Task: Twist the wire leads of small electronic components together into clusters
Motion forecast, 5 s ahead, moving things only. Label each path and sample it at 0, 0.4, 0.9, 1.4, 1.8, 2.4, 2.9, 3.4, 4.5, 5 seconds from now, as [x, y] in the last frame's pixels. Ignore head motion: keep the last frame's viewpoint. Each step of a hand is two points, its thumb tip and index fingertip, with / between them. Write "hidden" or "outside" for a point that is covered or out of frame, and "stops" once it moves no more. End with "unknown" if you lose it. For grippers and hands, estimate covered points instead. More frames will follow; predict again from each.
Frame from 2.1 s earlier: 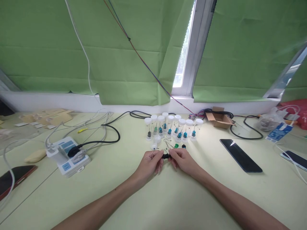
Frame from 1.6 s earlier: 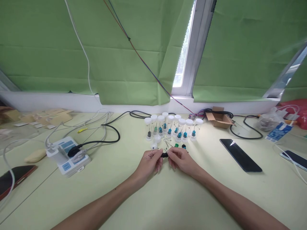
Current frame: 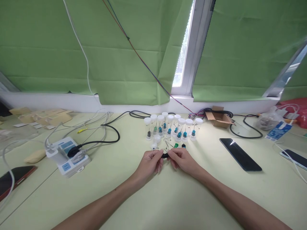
right hand: [168, 151]/[171, 163] [167, 153]/[167, 153] [168, 149]/[173, 161] [169, 149]/[172, 158] [170, 148]/[170, 152] [168, 150]/[167, 155] [169, 149]/[173, 164] [167, 153]/[166, 157] [169, 149]/[176, 165] [167, 153]/[171, 164]

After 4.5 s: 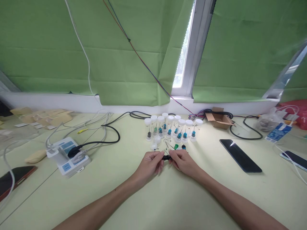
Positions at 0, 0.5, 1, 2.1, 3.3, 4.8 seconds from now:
right hand: [169, 150]/[176, 165] [167, 153]/[171, 164] [169, 150]/[173, 169] [168, 153]/[173, 172] [166, 156]/[174, 173] [166, 156]/[174, 172]

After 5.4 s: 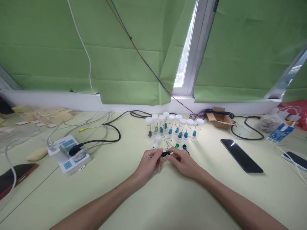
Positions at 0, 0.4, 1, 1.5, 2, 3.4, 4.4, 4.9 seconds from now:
right hand: [167, 156]/[167, 158] [169, 154]/[172, 168] [168, 155]/[167, 158] [169, 153]/[171, 167] [168, 155]/[167, 159] [171, 150]/[174, 166] [169, 154]/[171, 159] [170, 154]/[171, 158]

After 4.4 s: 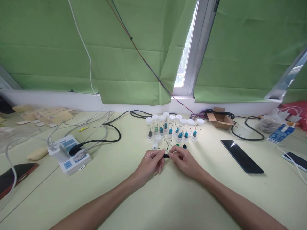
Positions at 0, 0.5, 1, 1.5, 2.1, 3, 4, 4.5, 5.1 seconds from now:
black component with wire lead: [166, 156] [168, 155] [168, 157] [169, 157] [168, 160] stops
left hand: [166, 149]/[163, 164] [168, 152]/[164, 164] [168, 154]/[163, 165] [169, 154]/[161, 166] [168, 159]/[156, 166] [170, 161]/[157, 167] [156, 144]/[152, 138] [155, 145]/[153, 140] [154, 144]/[153, 142]
right hand: [170, 154]/[172, 159] [170, 154]/[171, 158] [169, 154]/[171, 159] [171, 149]/[171, 154] [174, 147]/[172, 151] [168, 157]/[167, 159] [169, 155]/[168, 158] [169, 154]/[167, 156] [170, 153]/[164, 150]

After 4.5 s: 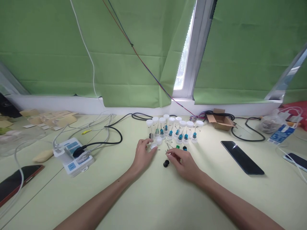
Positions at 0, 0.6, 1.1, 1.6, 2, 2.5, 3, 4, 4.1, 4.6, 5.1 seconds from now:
black component with wire lead: [166, 164] [168, 162] [169, 162] [173, 158] [176, 152] [175, 150] [172, 150] [166, 155] stops
clear plastic tube: [153, 146] [151, 147] [151, 152] [160, 150] [160, 153] [164, 156] stops
left hand: [155, 147]/[154, 142] [154, 146]/[154, 144] [155, 151]/[155, 152] [155, 156]/[157, 156] [153, 157]/[155, 159] [154, 160]/[155, 162] [154, 160]/[156, 161] [156, 160]/[160, 160] stops
right hand: [170, 156]/[167, 157] [170, 154]/[164, 152] [171, 152]/[164, 155] [179, 142]/[175, 148] [186, 136]/[185, 143] [189, 134]/[187, 142] [184, 138]/[183, 143] [177, 144]/[179, 149] [176, 144]/[179, 149] [176, 144]/[179, 151] [176, 146]/[178, 152]

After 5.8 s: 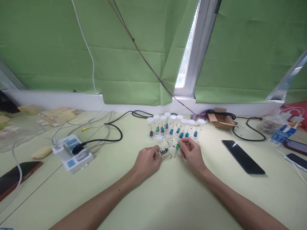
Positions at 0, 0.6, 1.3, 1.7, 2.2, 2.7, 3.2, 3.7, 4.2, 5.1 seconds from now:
right hand: [180, 141]/[181, 145] [178, 142]/[181, 147] [177, 144]/[180, 149] [176, 143]/[179, 149] [176, 144]/[178, 149] [176, 144]/[178, 148] [177, 145]/[179, 148] [177, 146]/[179, 148] [175, 146]/[178, 150] [175, 152]/[178, 156]

